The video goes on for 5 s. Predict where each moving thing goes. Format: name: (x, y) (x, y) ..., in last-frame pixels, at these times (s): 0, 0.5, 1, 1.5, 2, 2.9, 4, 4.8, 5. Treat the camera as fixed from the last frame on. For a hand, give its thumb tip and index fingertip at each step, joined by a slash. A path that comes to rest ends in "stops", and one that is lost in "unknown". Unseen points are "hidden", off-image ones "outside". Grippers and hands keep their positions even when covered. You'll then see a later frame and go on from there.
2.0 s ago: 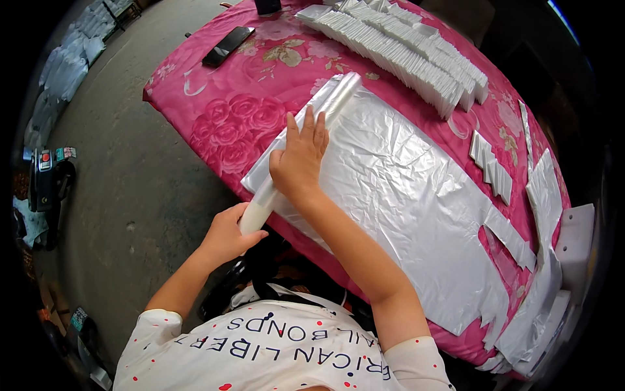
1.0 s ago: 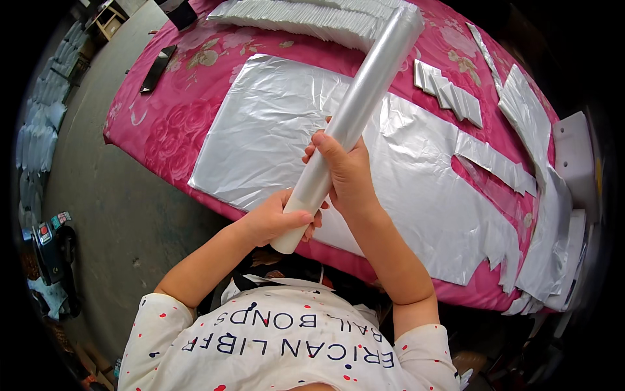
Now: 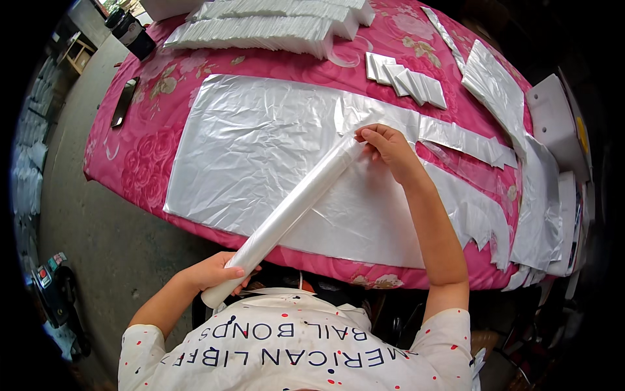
cream plastic tube: (280, 221) (277, 224) (254, 260) (331, 199) (349, 189) (372, 200) (365, 124) stops
translucent white plastic bag: (303, 198) (298, 202) (396, 165) (344, 169) (355, 161) (347, 179) (339, 242) (355, 163) (354, 163)
left hand: (247, 272)/(258, 271) (245, 273)/(257, 271) (206, 296)/(218, 283) (295, 202)/(307, 180) (324, 266)/(339, 216) (317, 276)/(349, 241) (317, 259)/(339, 242) (342, 213)/(347, 172) (348, 228)/(349, 183)
right hand: (364, 130)/(357, 134) (350, 145)/(350, 153) (455, 126)/(452, 129) (394, 114)/(393, 120) (395, 108)/(396, 108) (387, 213)/(388, 183) (358, 229)/(342, 208) (358, 186)/(361, 195) (358, 191)/(362, 192)

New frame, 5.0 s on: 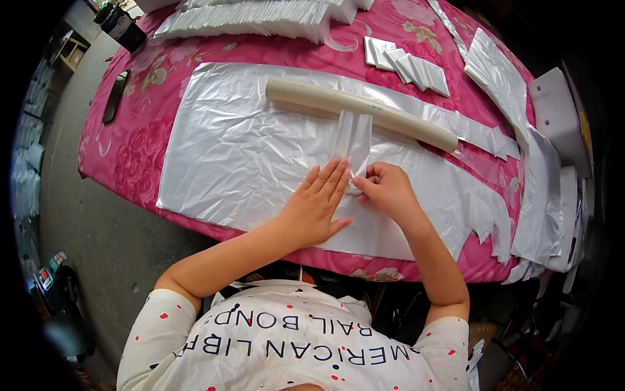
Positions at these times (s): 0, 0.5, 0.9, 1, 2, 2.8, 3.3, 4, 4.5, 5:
cream plastic tube: (364, 111) (364, 111) (364, 111) (364, 111) (364, 111) (364, 111) (364, 111) (364, 111) (368, 120) (387, 181)
translucent white plastic bag: (353, 152) (351, 158) (352, 166) (344, 185) (339, 167) (345, 174) (388, 125) (431, 74) (440, 79) (440, 79)
left hand: (346, 219)/(347, 172) (335, 205)/(344, 164) (329, 201)/(345, 181) (323, 220)/(342, 203) (319, 174)/(303, 133) (348, 208)/(333, 146) (250, 256)/(262, 259) (283, 245)/(290, 233) (303, 237)/(313, 224) (383, 244)/(398, 200)
right hand: (356, 181)/(360, 181) (362, 184)/(356, 157) (367, 182)/(358, 168) (359, 202)/(350, 192) (349, 173)/(358, 185) (351, 192)/(362, 169) (247, 222)/(248, 185) (439, 81)/(437, 81) (402, 151)/(412, 125) (423, 228)/(437, 200)

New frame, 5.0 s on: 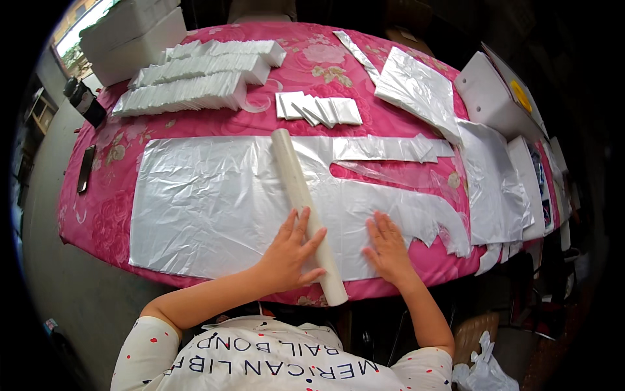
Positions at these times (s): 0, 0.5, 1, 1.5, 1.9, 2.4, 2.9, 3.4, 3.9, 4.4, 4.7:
cream plastic tube: (308, 215) (325, 221) (335, 227) (316, 228) (318, 228) (322, 231) (322, 231) (322, 231) (326, 228) (310, 226) (223, 222)
translucent white plastic bag: (273, 205) (284, 202) (296, 211) (264, 212) (250, 205) (264, 208) (264, 205) (245, 206) (242, 208) (247, 216) (223, 203)
left hand: (322, 271)/(324, 230) (332, 282)/(342, 243) (336, 266)/(341, 243) (182, 220)/(185, 210) (286, 234)/(291, 204) (309, 242)/(308, 207) (305, 245)/(307, 209) (307, 244)/(306, 210) (295, 198)/(297, 171) (259, 144)/(277, 148) (140, 196)/(160, 189)
right hand: (365, 250)/(371, 220) (440, 223)/(442, 215) (364, 256)/(367, 248) (329, 303)/(348, 290) (318, 311)/(332, 311) (326, 220)/(330, 236) (401, 131)/(397, 124) (237, 151)/(231, 144) (266, 218)/(262, 190) (294, 245)/(286, 214) (184, 280)/(170, 265)

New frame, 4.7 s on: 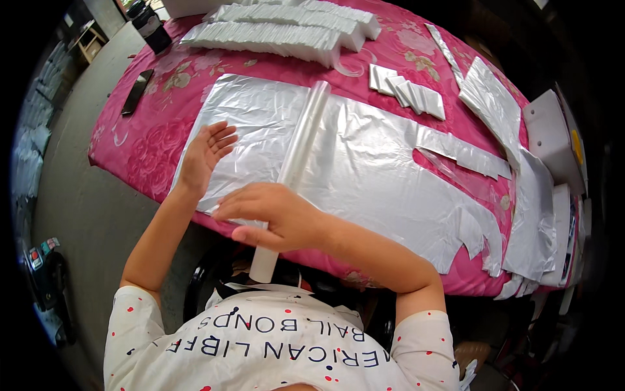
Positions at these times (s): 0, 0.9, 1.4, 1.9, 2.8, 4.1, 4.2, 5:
cream plastic tube: (291, 176) (223, 151) (301, 138) (277, 217) (245, 261) (339, 197) (348, 194) (361, 148)
translucent white plastic bag: (298, 156) (220, 120) (312, 113) (299, 189) (371, 180) (343, 177) (344, 173) (338, 194)
left hand: (204, 127)/(227, 125) (185, 241)/(225, 222) (282, 210)/(274, 186) (241, 272)/(264, 265) (195, 297)/(218, 293) (328, 284)/(341, 239) (327, 285)/(341, 240) (311, 275)/(338, 247)
right hand: (242, 229)/(228, 209) (203, 131)/(211, 116) (268, 145)/(284, 129) (367, 115)/(363, 116) (432, 134)/(430, 142) (348, 214)/(346, 186) (359, 210)/(358, 181) (371, 161)/(364, 136)

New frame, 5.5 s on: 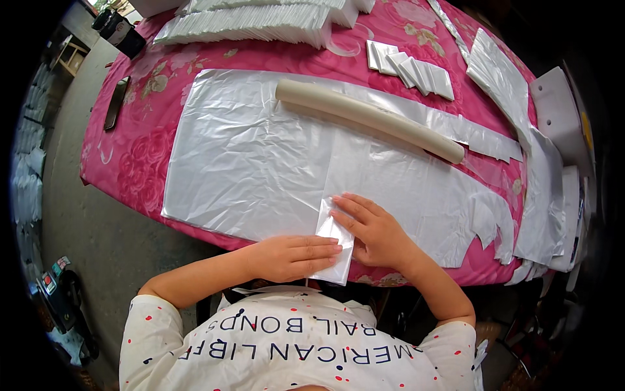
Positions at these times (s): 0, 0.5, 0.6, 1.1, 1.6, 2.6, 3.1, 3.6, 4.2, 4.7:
translucent white plastic bag: (335, 239) (346, 183) (352, 163) (353, 163) (352, 171) (346, 173) (354, 185) (382, 136) (408, 86) (456, 85)
left hand: (313, 268)/(336, 254) (329, 206)/(329, 170) (331, 194)/(324, 153) (345, 231)/(346, 182) (330, 197)/(346, 177) (330, 183)/(321, 136) (355, 213)/(346, 156) (251, 260)/(260, 261) (272, 256)/(274, 244) (292, 251)/(300, 240)
right hand: (357, 231)/(336, 212) (359, 202)/(357, 198) (358, 190)/(360, 194) (360, 196)/(368, 170) (371, 183)/(355, 162) (359, 179)/(364, 192) (366, 192)/(375, 179) (248, 238)/(249, 200) (420, 94)/(418, 97) (402, 145)/(410, 123)

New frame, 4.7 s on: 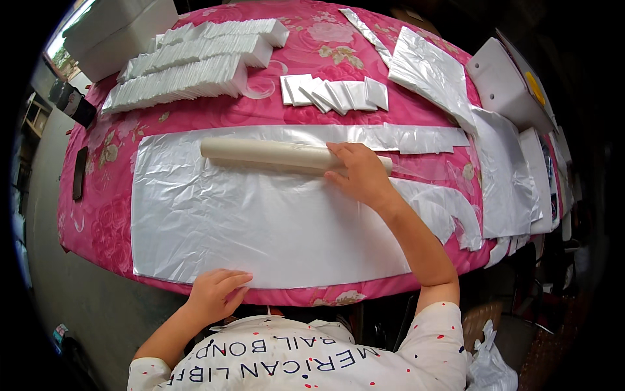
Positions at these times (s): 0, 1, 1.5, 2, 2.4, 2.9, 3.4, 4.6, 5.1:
cream plastic tube: (296, 156) (307, 221) (312, 221) (312, 221) (313, 223) (318, 224) (324, 224) (338, 227) (333, 228)
translucent white plastic bag: (288, 210) (288, 210) (329, 207) (329, 207) (336, 214) (345, 214) (347, 212) (260, 206) (269, 202)
left hand: (246, 289)/(250, 278) (315, 253)/(316, 213) (321, 255)/(321, 215) (320, 254)/(322, 217) (324, 254)/(325, 212) (334, 256)/(333, 220) (340, 257)/(343, 221) (303, 241)/(312, 211) (322, 247)/(321, 213)
right hand: (330, 169)/(335, 146) (448, 220)/(463, 207) (468, 222)/(478, 203) (480, 212)/(485, 199) (426, 232)/(433, 204) (449, 213)/(456, 199) (453, 227)/(458, 226) (336, 310)/(348, 306) (336, 188)/(336, 211)

